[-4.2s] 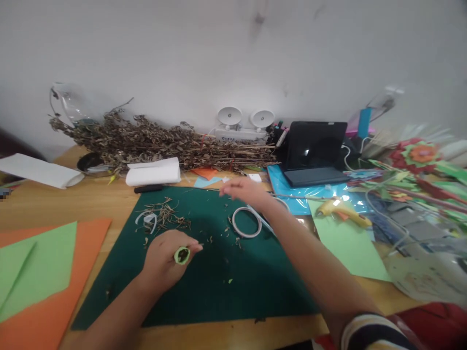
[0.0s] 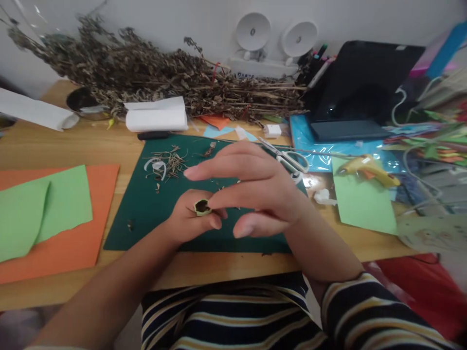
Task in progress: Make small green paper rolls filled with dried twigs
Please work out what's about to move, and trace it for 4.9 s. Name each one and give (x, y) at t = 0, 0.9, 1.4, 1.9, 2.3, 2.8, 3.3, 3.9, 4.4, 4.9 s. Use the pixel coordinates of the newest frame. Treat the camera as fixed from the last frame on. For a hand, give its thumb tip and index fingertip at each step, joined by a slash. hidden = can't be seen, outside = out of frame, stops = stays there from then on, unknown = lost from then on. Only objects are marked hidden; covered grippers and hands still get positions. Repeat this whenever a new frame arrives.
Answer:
green paper roll: (202, 208) (201, 204) (203, 205) (206, 206) (211, 207) (211, 211) (202, 203) (199, 198) (183, 198) (191, 194)
small clump of dried twig bits: hidden hidden hidden hidden hidden (237, 204) (244, 200) (238, 208) (233, 214) (233, 214)
left hand: (228, 221)/(221, 219) (219, 216)/(212, 221) (220, 218)/(211, 222) (224, 213)/(212, 220) (231, 221)/(212, 225) (231, 226)/(209, 223) (220, 213)/(209, 216) (214, 207)/(206, 214) (192, 201)/(198, 210) (205, 203)/(203, 210)
right hand: (237, 239)/(210, 211) (254, 198)/(250, 188) (255, 187)/(253, 186) (254, 169)/(247, 164) (233, 183)/(232, 164) (236, 155)/(230, 145) (226, 177)/(220, 161) (213, 212)/(202, 190) (240, 187)/(225, 187) (238, 160)/(238, 153)

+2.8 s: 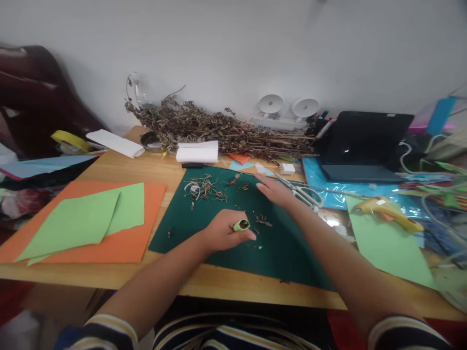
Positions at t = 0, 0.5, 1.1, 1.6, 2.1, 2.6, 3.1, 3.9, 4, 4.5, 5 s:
green paper roll: (242, 225) (235, 217) (233, 213) (226, 210) (229, 209) (231, 211) (236, 213) stops
small clump of dried twig bits: (262, 221) (265, 222) (260, 229) (255, 234) stops
left hand: (258, 236)/(239, 235) (250, 225)/(238, 230) (245, 221)/(236, 228) (234, 212)/(233, 222) (240, 216)/(235, 223) (244, 218)/(236, 225) (247, 222)/(238, 228) (247, 222)/(238, 229) (248, 222)/(238, 230) stops
right hand: (258, 186)/(253, 177) (249, 203)/(244, 190) (239, 230)/(229, 211) (263, 211)/(248, 211) (259, 190)/(258, 184) (267, 193)/(264, 197) (267, 201)/(266, 205) (291, 217)/(280, 212) (288, 216)/(279, 208) (277, 205)/(273, 200) (266, 208)/(265, 211)

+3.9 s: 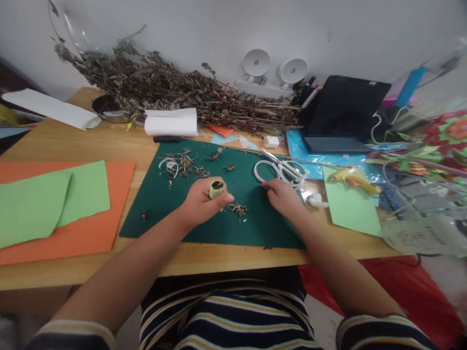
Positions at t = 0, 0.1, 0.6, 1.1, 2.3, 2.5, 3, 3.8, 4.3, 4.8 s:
small clump of dried twig bits: (238, 209) (238, 209) (238, 209) (238, 209) (240, 179) (219, 171) (217, 178) (214, 181) (217, 180) hidden
right hand: (272, 189)/(262, 185) (270, 189)/(261, 181) (259, 178)/(255, 173) (249, 182)/(247, 185) (235, 177)/(238, 179) (217, 166)/(220, 166) (220, 185)/(228, 181) (226, 191)/(217, 192) (224, 181)/(220, 181) (232, 205)/(220, 201)

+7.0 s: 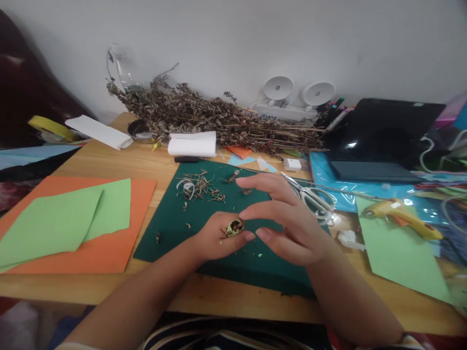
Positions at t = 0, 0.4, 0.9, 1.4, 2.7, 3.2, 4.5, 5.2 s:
green paper roll: (233, 228) (232, 231) (234, 228) (230, 229) (200, 192) (210, 199) (207, 201) (221, 218)
left hand: (252, 236)/(238, 243) (252, 241)/(242, 243) (252, 236)/(239, 242) (249, 238)/(247, 241) (219, 192)/(210, 201) (234, 211)/(218, 212) (195, 172)/(201, 187) unknown
right hand: (260, 230)/(240, 225) (247, 239)/(236, 234) (258, 239)/(245, 234) (243, 244)/(235, 235) unknown

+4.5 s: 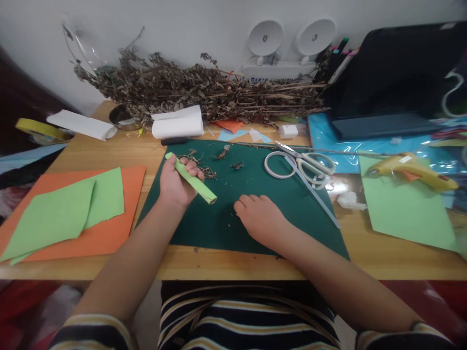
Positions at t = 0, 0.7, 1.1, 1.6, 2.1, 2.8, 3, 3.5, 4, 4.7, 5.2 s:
green paper roll: (192, 179) (205, 193) (214, 203) (212, 203) (209, 204) (211, 199) (210, 198) (191, 185) (197, 183) (201, 181) (209, 195)
right hand: (243, 211)/(240, 213) (209, 180)/(215, 190) (210, 186)/(214, 194) (211, 197)/(213, 205) (238, 238)/(212, 203) (238, 166)/(237, 165) (237, 167)/(236, 164) (258, 147)/(262, 147) (255, 145)/(260, 140) (276, 112)/(270, 116) (196, 185)/(195, 190)

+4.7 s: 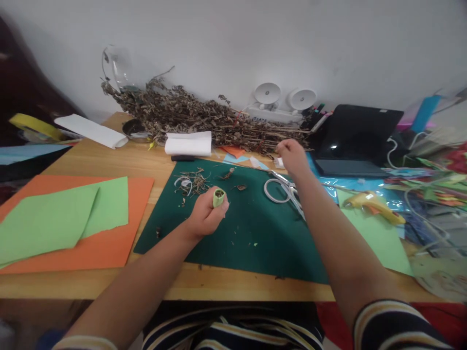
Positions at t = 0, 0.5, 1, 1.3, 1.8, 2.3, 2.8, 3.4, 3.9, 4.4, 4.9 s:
green paper roll: (218, 198) (225, 212) (225, 212) (226, 208) (225, 208) (211, 196) (80, 172) (75, 260) (143, 258) (207, 252) (230, 246)
left hand: (226, 203)/(223, 210) (234, 217)/(230, 229) (234, 217)/(230, 227) (234, 216)/(229, 225) (234, 215)/(229, 221) (219, 199)/(216, 207) (90, 158)/(91, 167) (90, 241)/(91, 249) (159, 257)/(159, 262) (216, 253)/(215, 263) (241, 247)/(238, 255)
right hand: (277, 148)/(271, 150) (226, 202)/(224, 206) (234, 212)/(227, 216) (239, 215)/(227, 206) (234, 220)/(227, 209) (277, 185)/(253, 176) (152, 243)/(156, 231) (186, 221)/(186, 220) (184, 228)/(180, 231) (221, 255)/(221, 263) (251, 249)/(247, 257)

